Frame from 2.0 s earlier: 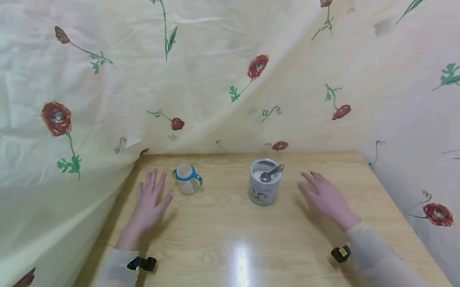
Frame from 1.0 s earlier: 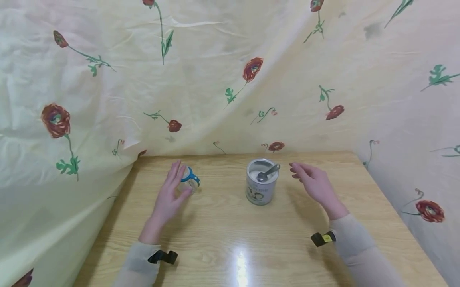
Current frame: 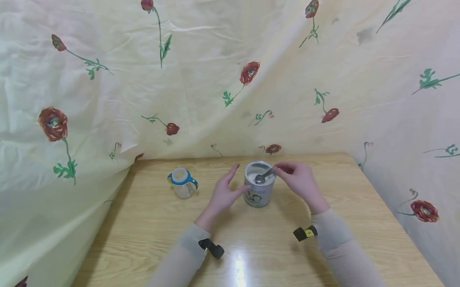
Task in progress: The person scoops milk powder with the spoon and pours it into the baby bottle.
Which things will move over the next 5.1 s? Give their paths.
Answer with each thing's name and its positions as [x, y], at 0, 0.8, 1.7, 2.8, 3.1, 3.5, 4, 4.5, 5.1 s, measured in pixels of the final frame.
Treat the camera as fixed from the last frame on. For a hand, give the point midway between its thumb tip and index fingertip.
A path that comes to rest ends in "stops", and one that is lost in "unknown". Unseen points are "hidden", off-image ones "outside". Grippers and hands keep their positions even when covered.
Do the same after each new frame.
left hand: [252, 174] [260, 175] stops
right hand: [282, 168] [277, 170] [272, 170] [269, 174] [271, 175] [274, 175] [278, 174] [284, 172] [289, 171]

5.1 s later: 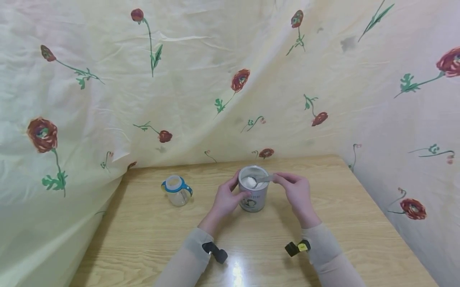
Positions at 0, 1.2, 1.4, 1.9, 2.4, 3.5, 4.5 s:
metal measuring spoon: [260, 180] [262, 179] [262, 178] [261, 175] [265, 172] [264, 172] [238, 166]
left hand: [253, 180] [253, 181] [253, 181] [249, 179] [240, 179] [234, 180] [172, 183]
right hand: [282, 175] [284, 174] [284, 174] [283, 172] [286, 172] [285, 173] [263, 168]

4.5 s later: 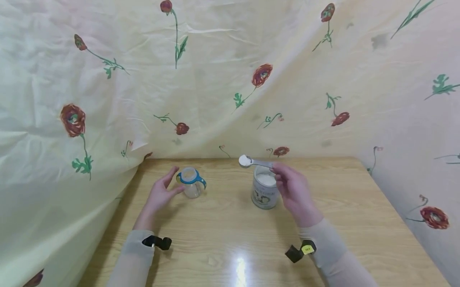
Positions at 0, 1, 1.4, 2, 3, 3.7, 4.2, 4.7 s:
metal measuring spoon: [256, 163] [209, 164] [204, 169] [205, 169] [201, 172] [198, 176] stops
left hand: [188, 176] [194, 173] [195, 175] [197, 176] [198, 179] stops
right hand: [281, 166] [233, 166] [227, 169] [226, 169] [221, 170] [211, 178] stops

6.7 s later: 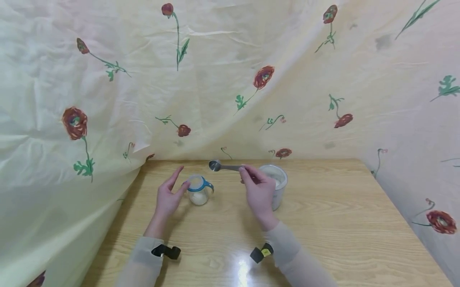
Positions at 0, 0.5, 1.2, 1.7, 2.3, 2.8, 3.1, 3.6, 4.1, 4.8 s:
metal measuring spoon: [225, 167] [248, 166] [276, 173] [282, 176] [278, 178] [274, 177] [273, 178] [273, 186] [277, 182] [280, 177]
left hand: [193, 175] [211, 172] [247, 187] [261, 188] [273, 184] [275, 181] stops
right hand: [248, 168] [273, 168] [302, 175] [306, 177] [295, 176] [288, 180] [286, 181] [282, 181] [292, 175] [303, 174]

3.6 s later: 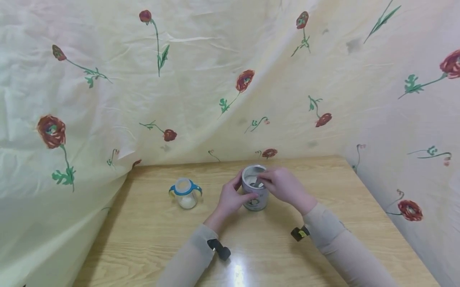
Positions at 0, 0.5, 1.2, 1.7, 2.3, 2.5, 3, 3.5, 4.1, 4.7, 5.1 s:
metal measuring spoon: [258, 184] [261, 181] [265, 175] [266, 174] [265, 175] [265, 175] [265, 175] [266, 172] stops
right hand: [266, 180] [276, 173] [286, 172] [289, 171] [288, 172] [288, 172] [288, 172] [288, 171] stops

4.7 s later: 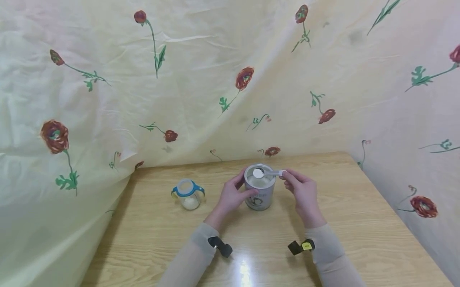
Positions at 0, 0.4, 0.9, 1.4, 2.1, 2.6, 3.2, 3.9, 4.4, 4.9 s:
metal measuring spoon: [268, 173] [268, 171] [261, 167] [238, 167] [207, 173] [196, 175] [195, 177] [190, 181] stops
left hand: [260, 178] [259, 178] [239, 179] [207, 178] [183, 183] [185, 184] [190, 186] stops
right hand: [291, 171] [291, 170] [285, 166] [262, 167] [231, 171] [219, 172] [216, 174] [204, 181] stops

